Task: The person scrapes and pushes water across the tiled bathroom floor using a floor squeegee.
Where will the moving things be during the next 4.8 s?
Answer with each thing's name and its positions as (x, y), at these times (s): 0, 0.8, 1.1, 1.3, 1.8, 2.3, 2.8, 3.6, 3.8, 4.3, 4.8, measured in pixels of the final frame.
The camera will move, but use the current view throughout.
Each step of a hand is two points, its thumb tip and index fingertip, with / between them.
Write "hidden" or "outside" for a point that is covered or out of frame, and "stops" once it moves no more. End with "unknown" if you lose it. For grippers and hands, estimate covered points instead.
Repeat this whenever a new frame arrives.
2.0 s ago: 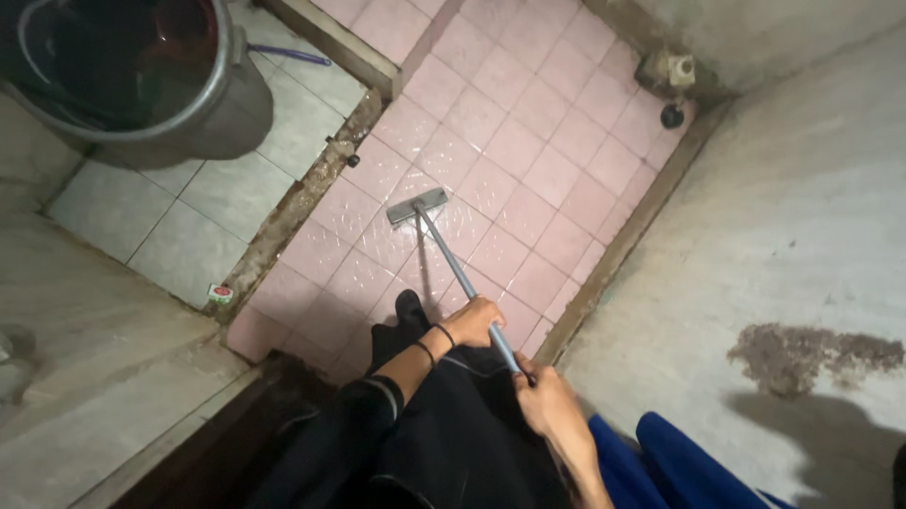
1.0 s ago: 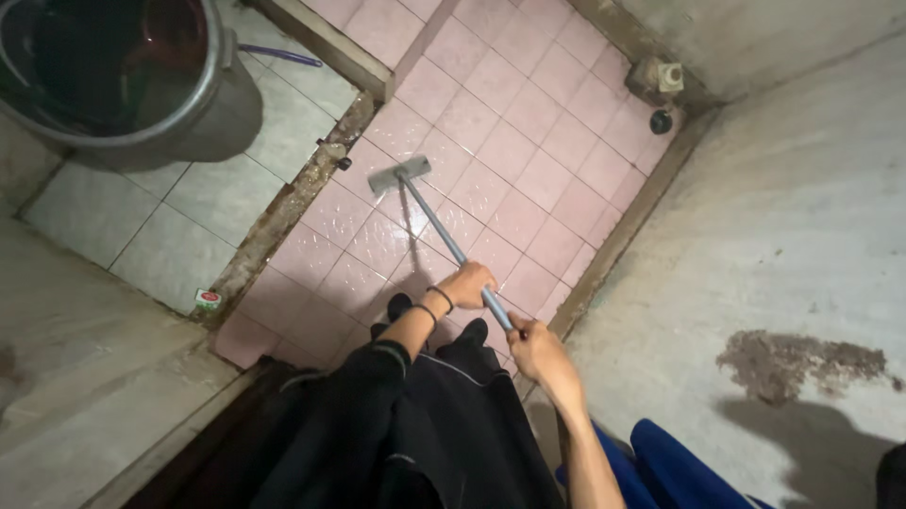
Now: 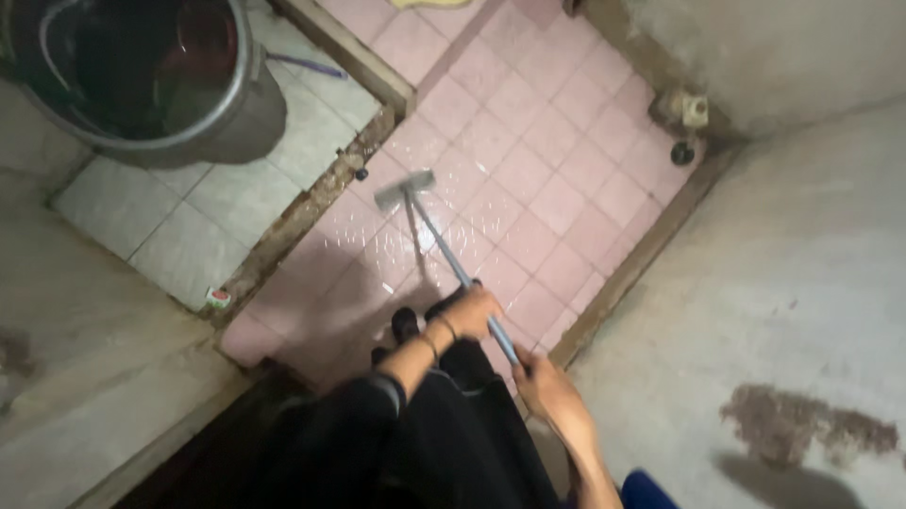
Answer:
gray long-handled floor squeegee: (444, 249) (452, 220) (441, 205) (434, 195) (432, 208) (443, 226) (438, 226) (452, 235) (435, 215) (465, 229) (448, 210)
left hand: (493, 330)/(490, 326) (514, 295)/(509, 292) (506, 279)/(500, 275) (494, 270)/(490, 267) (510, 265)/(506, 265) (537, 281)/(534, 279) (538, 282)/(532, 280) (544, 290)/(538, 288) (524, 276)/(519, 273) (553, 287)/(545, 286) (526, 270)/(523, 268)
right hand: (514, 360)/(514, 342) (542, 318)/(541, 302) (528, 304)/(529, 288) (521, 293)/(522, 278) (547, 290)/(543, 274) (572, 303)/(569, 287) (572, 303)/(566, 286) (576, 315)/(579, 299) (553, 301)/(555, 286) (588, 315)/(589, 301) (553, 291)/(553, 273)

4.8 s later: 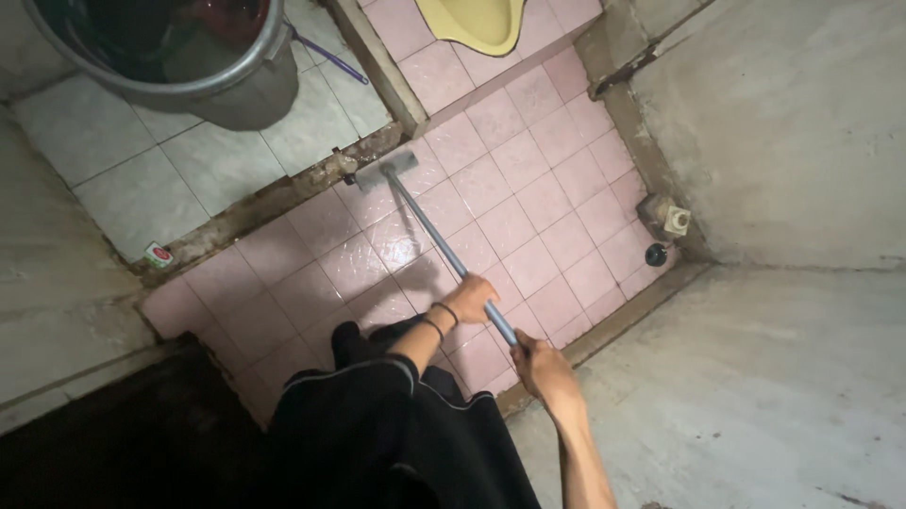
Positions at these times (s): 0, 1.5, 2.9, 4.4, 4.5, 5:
gray long-handled floor squeegee: (433, 233) (424, 254) (381, 268) (333, 272) (335, 280) (329, 288)
left hand: (488, 312)/(486, 310) (492, 339)/(485, 336) (462, 350)/(458, 348) (410, 336)/(405, 337) (409, 348)/(406, 347) (407, 354)/(403, 350)
right hand: (513, 344)/(517, 326) (519, 375)/(520, 357) (480, 397)/(485, 381) (419, 380)/(426, 363) (418, 393)/(424, 374) (408, 398)/(415, 379)

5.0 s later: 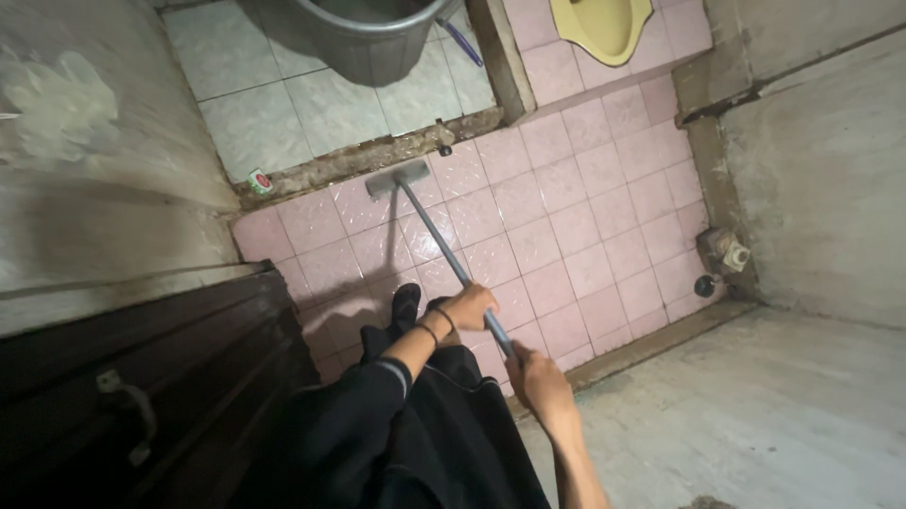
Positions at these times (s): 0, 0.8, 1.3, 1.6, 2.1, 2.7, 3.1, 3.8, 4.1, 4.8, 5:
gray long-handled floor squeegee: (440, 242) (427, 233) (444, 258) (428, 219) (446, 265) (450, 266) (435, 254) (425, 251) (427, 270) (426, 273) (420, 257)
left hand: (492, 323)/(489, 319) (484, 315)/(478, 312) (493, 333)/(487, 330) (482, 308)/(475, 303) (499, 345)/(495, 342) (500, 337)/(497, 331) (484, 335)/(480, 331) (481, 328)/(475, 322) (476, 329)/(476, 329) (478, 331)/(476, 329) (476, 315)/(472, 313)
right hand: (509, 360)/(513, 345) (502, 347)/(505, 333) (512, 371)/(516, 355) (499, 342)/(501, 333) (520, 382)/(523, 366) (522, 376)/(523, 357) (504, 370)/(497, 346) (493, 360)/(488, 342) (494, 371)/(486, 352) (497, 365)/(489, 346) (495, 351)/(491, 329)

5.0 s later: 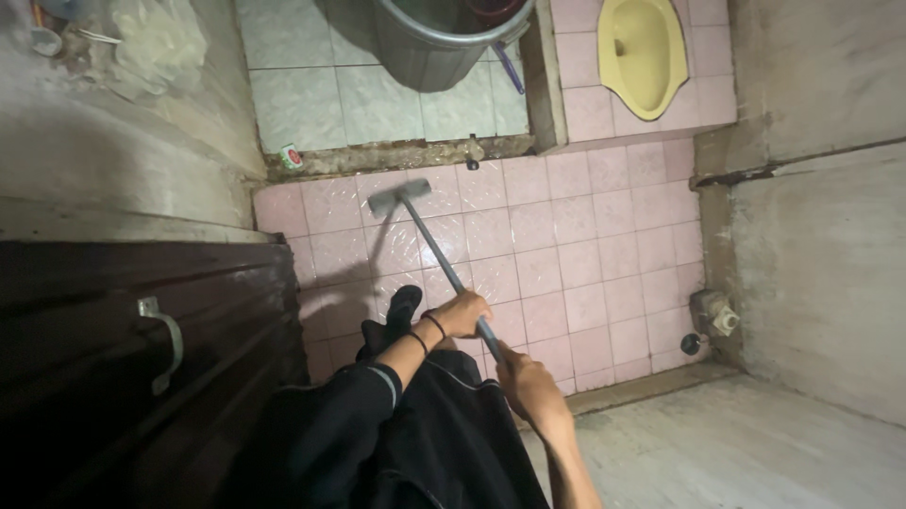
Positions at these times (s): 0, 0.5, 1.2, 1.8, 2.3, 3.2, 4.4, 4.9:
gray long-handled floor squeegee: (442, 260) (439, 275) (451, 278) (462, 274) (454, 253) (467, 287) (469, 252) (470, 252)
left hand: (482, 328)/(479, 325) (479, 349)/(477, 344) (484, 355)/(485, 352) (493, 362)/(487, 351) (484, 346)/(478, 337) (491, 369)/(492, 366) (492, 343)/(488, 336) (499, 334)/(495, 329)
right hand: (503, 363)/(501, 342) (502, 384)/(498, 365) (507, 395)/(506, 373) (514, 394)/(509, 374) (505, 376)/(503, 357) (518, 403)/(513, 388) (512, 374)/(513, 351) (522, 367)/(521, 347)

